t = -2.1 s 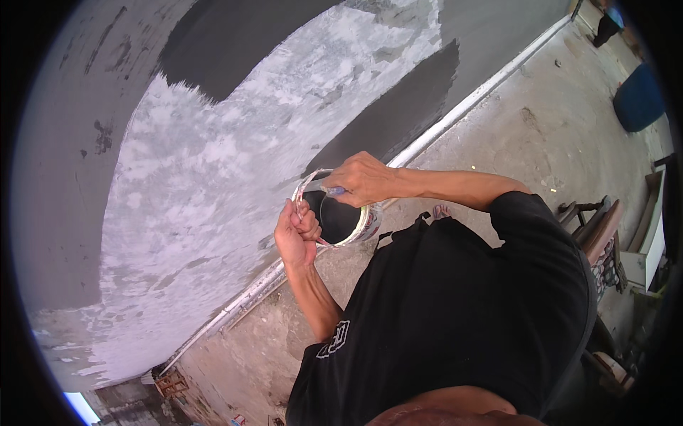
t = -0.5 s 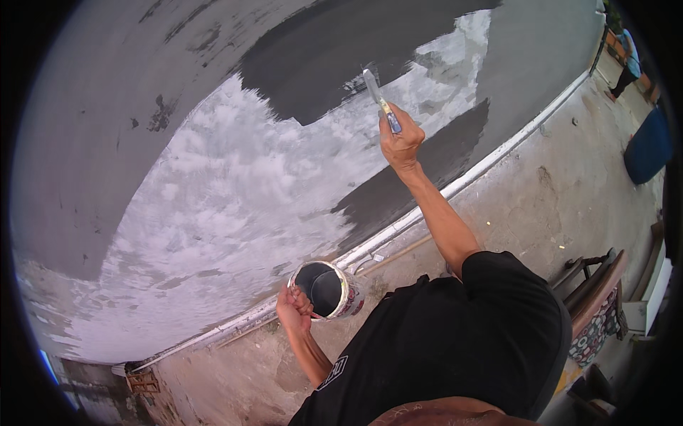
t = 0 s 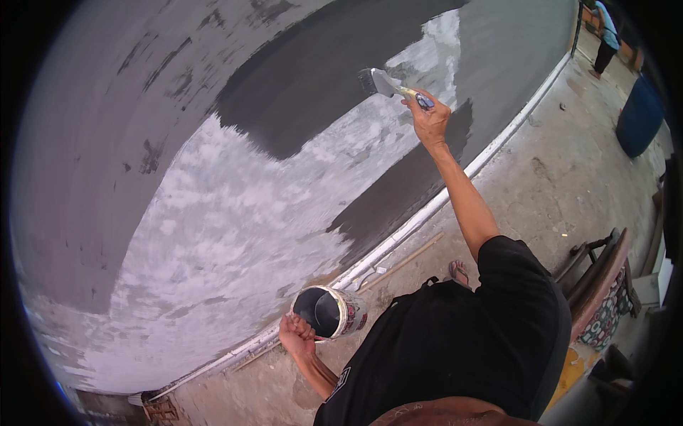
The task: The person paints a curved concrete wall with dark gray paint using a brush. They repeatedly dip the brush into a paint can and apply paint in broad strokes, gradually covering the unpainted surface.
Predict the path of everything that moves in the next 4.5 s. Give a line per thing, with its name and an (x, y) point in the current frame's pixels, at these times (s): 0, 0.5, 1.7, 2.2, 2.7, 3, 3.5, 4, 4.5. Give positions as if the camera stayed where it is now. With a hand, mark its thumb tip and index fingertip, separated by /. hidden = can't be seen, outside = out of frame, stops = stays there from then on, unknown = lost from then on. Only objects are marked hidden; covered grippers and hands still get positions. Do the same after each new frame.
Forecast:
small white paint bucket: (326, 312) (333, 308) (341, 300) (323, 300) (330, 295) (345, 287) (360, 282) (363, 279) (348, 269)
paintbrush with blue handle: (397, 89) (332, 146) (458, 57) (348, 255) (346, 276) (343, 267) (353, 275) (372, 260) (358, 265)
left hand: (281, 314)/(293, 323) (285, 308)/(299, 316) (303, 300)/(317, 308) (302, 284)/(321, 290) (307, 272)/(327, 280) (314, 273)/(331, 284) (317, 266)/(333, 278) (336, 262)/(354, 274) (317, 253)/(334, 264)
right hand: (408, 98)/(408, 90) (353, 153)/(351, 138) (472, 61)/(470, 59) (353, 245)/(353, 241) (347, 275)/(347, 268) (358, 270)/(349, 264) (352, 273)/(363, 272) (380, 264)/(370, 256) (362, 261)/(360, 258)

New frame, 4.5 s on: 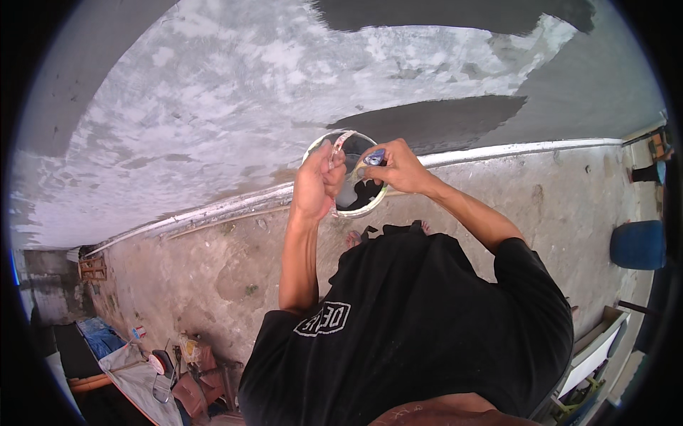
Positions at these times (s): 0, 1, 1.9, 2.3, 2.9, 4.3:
small white paint bucket: (349, 176) (353, 180) (307, 200) (289, 217) (301, 215) (306, 208)
paintbrush with blue handle: (356, 176) (359, 163) (434, 53) (392, 59) (528, 70) (334, 128)
left hand: (323, 142)/(336, 162) (326, 147)/(335, 168) (260, 180)/(274, 195) (244, 199)/(257, 212) (247, 199)/(260, 213) (263, 191)/(278, 206)
right hand: (363, 174)/(362, 170) (373, 169)/(369, 159) (444, 68)/(448, 61) (392, 80)/(401, 69) (525, 79)/(530, 77) (353, 133)/(350, 126)

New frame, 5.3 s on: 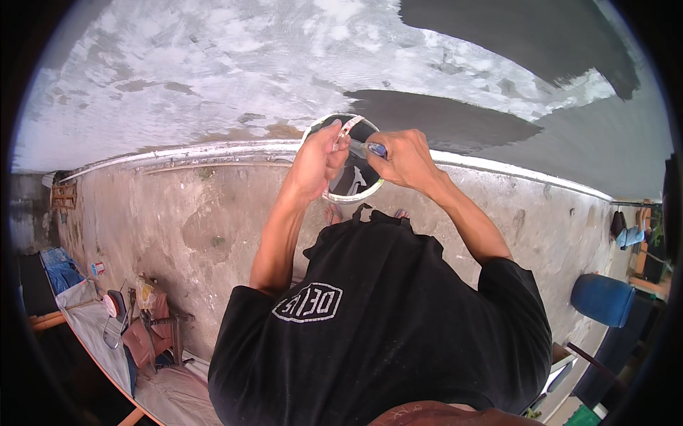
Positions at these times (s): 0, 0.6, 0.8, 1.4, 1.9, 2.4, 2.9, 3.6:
small white paint bucket: (346, 161) (370, 153) (381, 157) (386, 157) (384, 160) (362, 153) (307, 169) (296, 175)
paintbrush with blue handle: (363, 149) (367, 155) (383, 152) (398, 155) (398, 137) (446, 90) (529, 104) (534, 102)
left hand: (333, 122)/(342, 146) (345, 109)/(351, 134) (356, 111)/(362, 138) (368, 114)/(371, 139) (363, 115)/(365, 142) (321, 111)/(329, 138) (259, 136)/(270, 156) (240, 145)/(252, 160)
right hand: (371, 155)/(374, 150) (377, 158)/(376, 153) (392, 156)/(392, 150) (409, 165)/(408, 156) (408, 155)/(409, 142) (460, 110)/(460, 99) (525, 113)/(529, 112) (534, 115)/(537, 113)

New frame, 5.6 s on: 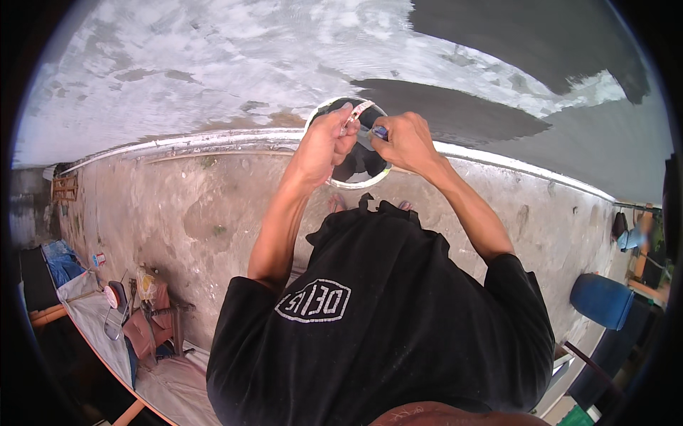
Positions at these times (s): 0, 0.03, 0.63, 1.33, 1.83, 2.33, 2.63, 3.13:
small white paint bucket: (353, 146) (356, 146) (411, 145) (471, 161) (477, 154) (469, 146) (461, 146) (447, 169)
paintbrush with blue handle: (368, 136) (370, 137) (418, 124) (477, 144) (472, 164) (591, 136) (608, 102) (602, 93)
left hand: (344, 102)/(352, 131) (348, 102)/(355, 131) (385, 93)/(388, 122) (449, 112)/(452, 140) (471, 112)/(469, 139) (449, 93)/(450, 120) (429, 95)/(437, 121) (412, 119)/(421, 142)
right hand: (377, 139)/(381, 134) (378, 140)/(382, 134) (423, 143)/(426, 132) (480, 161)/(484, 157) (481, 172)/(477, 165) (597, 158)/(595, 150) (611, 125)/(610, 120) (598, 106)/(604, 103)

